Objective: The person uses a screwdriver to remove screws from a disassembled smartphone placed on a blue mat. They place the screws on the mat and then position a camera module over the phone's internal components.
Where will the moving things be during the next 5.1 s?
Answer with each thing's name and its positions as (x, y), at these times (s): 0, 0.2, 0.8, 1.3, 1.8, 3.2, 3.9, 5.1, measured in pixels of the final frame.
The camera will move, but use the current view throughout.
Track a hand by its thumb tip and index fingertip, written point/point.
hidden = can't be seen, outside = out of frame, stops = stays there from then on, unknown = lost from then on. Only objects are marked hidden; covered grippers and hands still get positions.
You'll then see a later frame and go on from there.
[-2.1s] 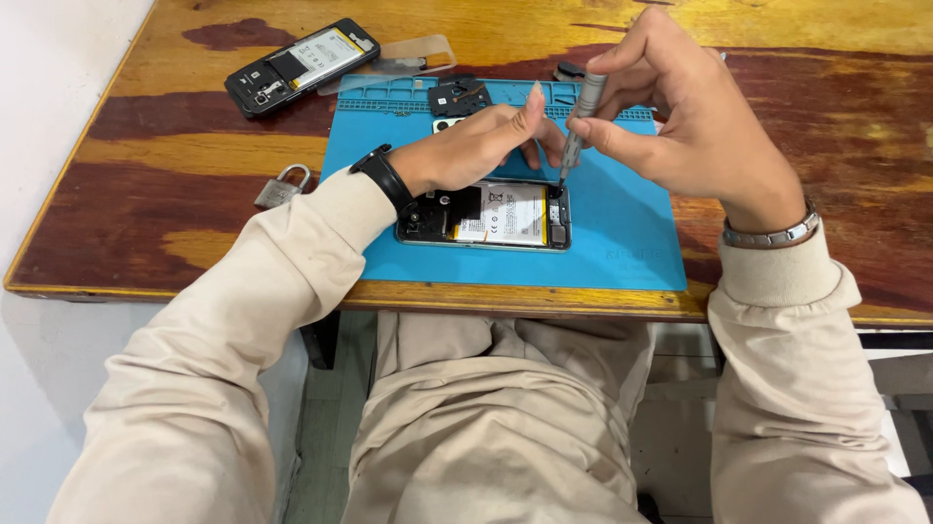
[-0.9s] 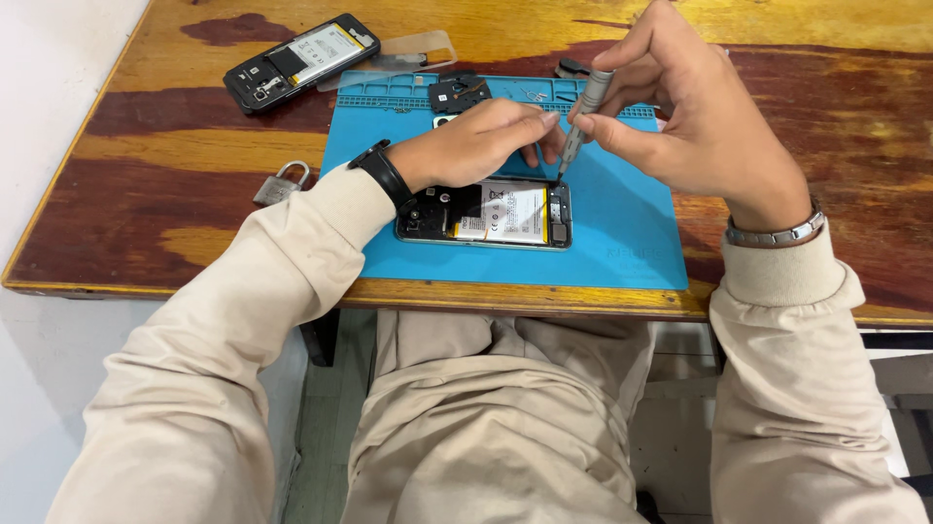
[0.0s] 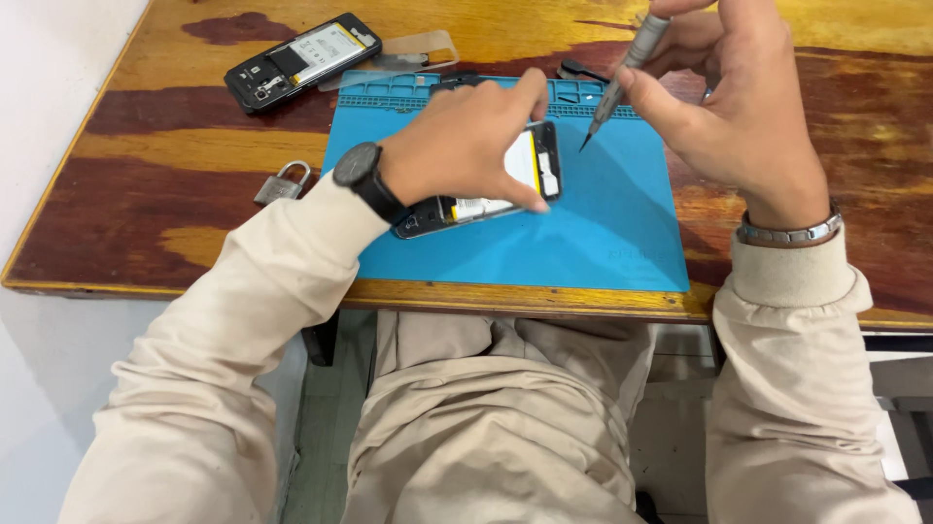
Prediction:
silver precision screwdriver: (622, 79) (633, 64) (639, 56) (634, 61) (628, 65) (632, 44) stops
opened smartphone with silver-edged frame: (478, 185) (428, 167) (479, 154) (459, 209) (462, 213) (456, 224) stops
left hand: (541, 211)/(534, 113) (555, 153)/(548, 133) (543, 174)/(539, 92) (521, 239)/(532, 178) (524, 247)/(543, 178) (559, 93)/(557, 131) stops
right hand: (630, 78)/(659, 25) (649, 49)/(673, 32) (652, 35)/(668, 33) (647, 47)/(665, 26) (641, 51)/(659, 25) (640, 46)/(718, 5) (643, 42)/(721, 5) (645, 45)/(725, 15)

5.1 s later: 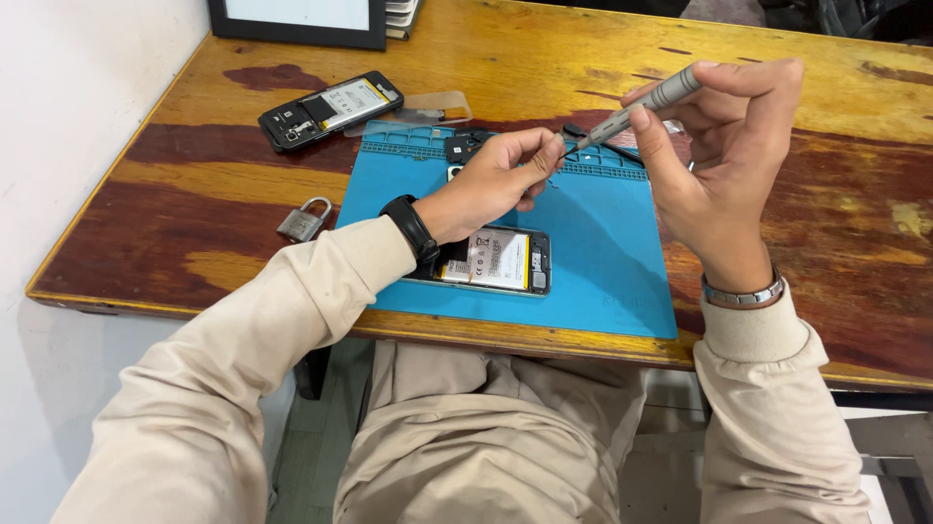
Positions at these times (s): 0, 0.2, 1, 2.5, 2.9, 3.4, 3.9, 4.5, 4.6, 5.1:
silver precision screwdriver: (630, 114) (633, 112) (554, 198) (543, 214) (543, 216) (551, 208) (604, 137) (609, 147) (605, 150) (614, 130)
left hand: (561, 149)/(553, 175) (562, 149)/(558, 177) (534, 263)/(508, 263) (509, 279)/(516, 258) (516, 224)/(528, 223) (513, 167)/(522, 152) (544, 189)/(546, 178) (519, 109)/(504, 115) (535, 120)/(515, 136) (546, 158)/(534, 162)
right hand: (639, 110)/(707, 92) (644, 111)/(711, 90) (557, 200)/(575, 154) (560, 238)/(577, 189) (564, 235)/(579, 187) (556, 210)/(573, 173) (605, 123)/(648, 102) (610, 135)/(648, 105) (610, 136)/(648, 105) (621, 114)/(669, 88)

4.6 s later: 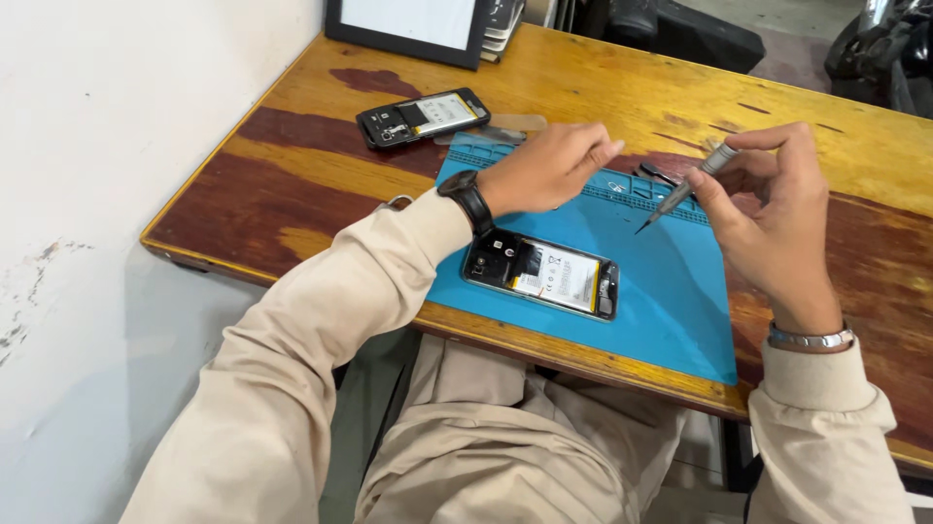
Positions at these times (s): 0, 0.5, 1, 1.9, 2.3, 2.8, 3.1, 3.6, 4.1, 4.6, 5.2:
silver precision screwdriver: (687, 186) (701, 169) (710, 153) (713, 157) (716, 160) (669, 211) (649, 230) (641, 240) stops
left hand: (620, 149)/(594, 162) (625, 187)/(609, 188) (623, 153)/(608, 189) (627, 160)/(610, 193) (631, 169)/(614, 198) (632, 213)/(609, 263) (626, 253)/(598, 287) (626, 249)/(594, 288) (623, 249)/(570, 268) (618, 163)/(598, 229) (600, 214)/(605, 201)
right hand: (693, 174)/(738, 150) (710, 155)/(764, 137) (727, 149)/(793, 139) (727, 153)/(795, 145) (729, 155)/(796, 151) (674, 193)/(721, 168) (652, 218)/(686, 186) (644, 234)/(674, 202) (645, 245)/(665, 216) (646, 252)/(660, 219) (667, 237)/(671, 220)

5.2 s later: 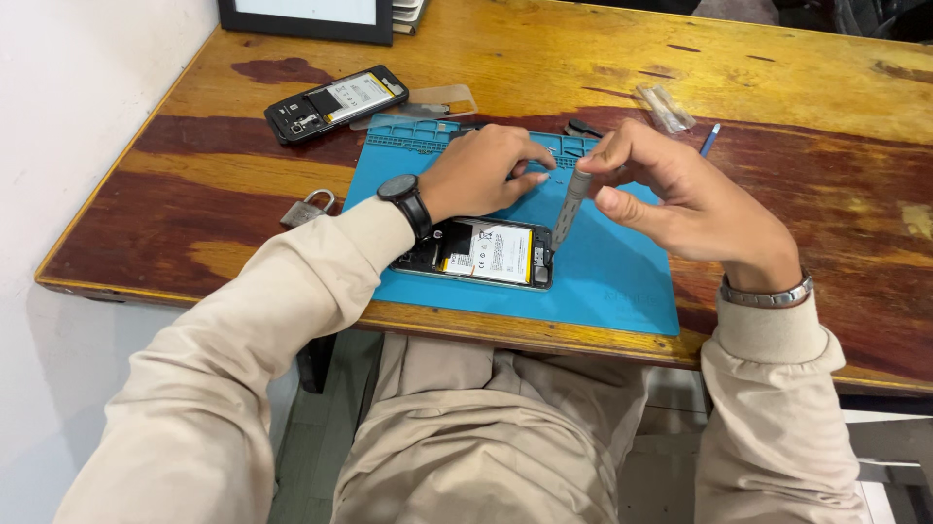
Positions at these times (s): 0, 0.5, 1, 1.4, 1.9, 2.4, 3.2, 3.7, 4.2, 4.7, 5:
silver precision screwdriver: (569, 210) (566, 212) (572, 209) (575, 188) (627, 119) (635, 112) (639, 107) (638, 110) (635, 114) (653, 102) (660, 88)
left hand: (541, 183)/(546, 169) (556, 175)/(543, 164) (561, 131)/(550, 139) (561, 125)/(557, 158) (553, 139)/(556, 162) (500, 127)/(497, 123) (548, 160)/(546, 153) (566, 176)/(556, 168) (559, 174)/(548, 165) (560, 122)/(560, 142) (557, 113)/(559, 134)
right hand: (600, 201)/(603, 183) (583, 242)/(592, 188) (579, 227)/(586, 174) (580, 193)/(604, 151) (630, 117)/(692, 99) (639, 108)/(702, 90) (639, 96)/(703, 81) (640, 104)/(701, 84) (637, 106)/(698, 90) (659, 103)/(725, 76) (677, 84)/(754, 74)

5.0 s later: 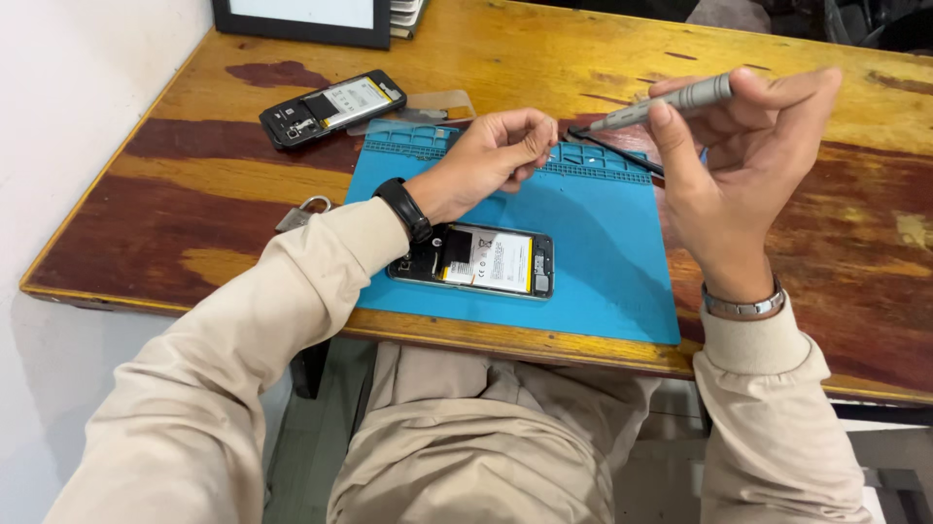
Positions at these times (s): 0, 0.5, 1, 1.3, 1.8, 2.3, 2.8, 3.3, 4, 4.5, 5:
silver precision screwdriver: (652, 109) (632, 125) (632, 122) (630, 124) (594, 189) (560, 225) (563, 226) (564, 228) (565, 227) (563, 230) (560, 238)
left hand: (550, 131)/(552, 151) (555, 140)/(560, 158) (556, 140)/(555, 162) (560, 141)/(554, 166) (548, 230)/(546, 262) (528, 297)/(530, 292) stops
right hand: (668, 106)/(743, 98) (643, 125)/(715, 119) (644, 123)/(713, 118) (642, 124)/(711, 122) (599, 177)/(645, 134) (565, 230)/(585, 184) (567, 227)/(587, 182) (569, 228)/(588, 181) (572, 226)/(590, 181) (572, 230)/(591, 184) (578, 255)/(584, 208)

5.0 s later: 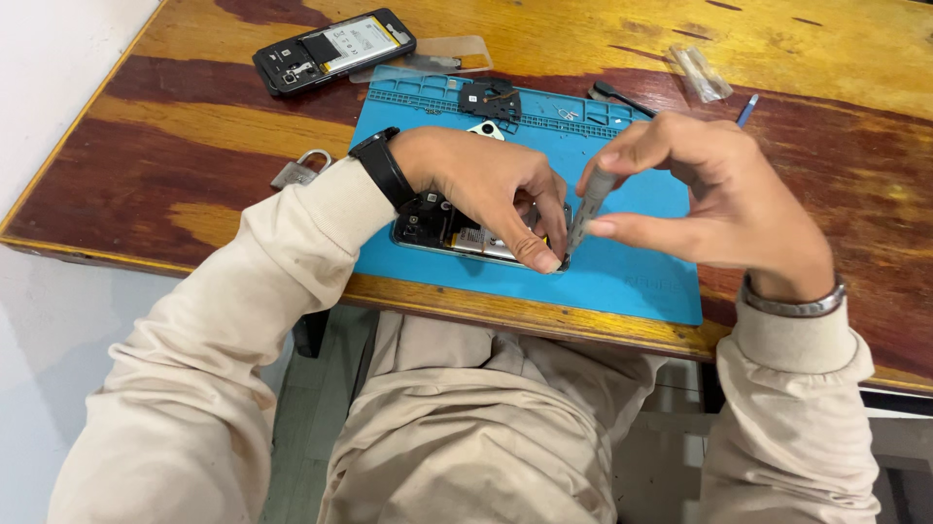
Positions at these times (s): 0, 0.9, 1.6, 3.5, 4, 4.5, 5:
silver precision screwdriver: (589, 210) (587, 206) (602, 240) (589, 222) (594, 207) (601, 210) (623, 167)
white square camera module: (487, 131) (487, 131) (516, 162) stops
left hand: (548, 280)/(551, 268) (542, 101)/(523, 111) (518, 160)/(527, 134) (428, 5)/(424, 14) (513, 101)/(486, 100) (509, 111)/(490, 102) (468, 269)/(488, 191)
right hand: (608, 230)/(621, 176) (629, 235)/(644, 185) (641, 260)/(630, 228) (633, 260)/(616, 202) (606, 213)/(630, 175) (600, 209)/(651, 176) (620, 164)/(647, 108)

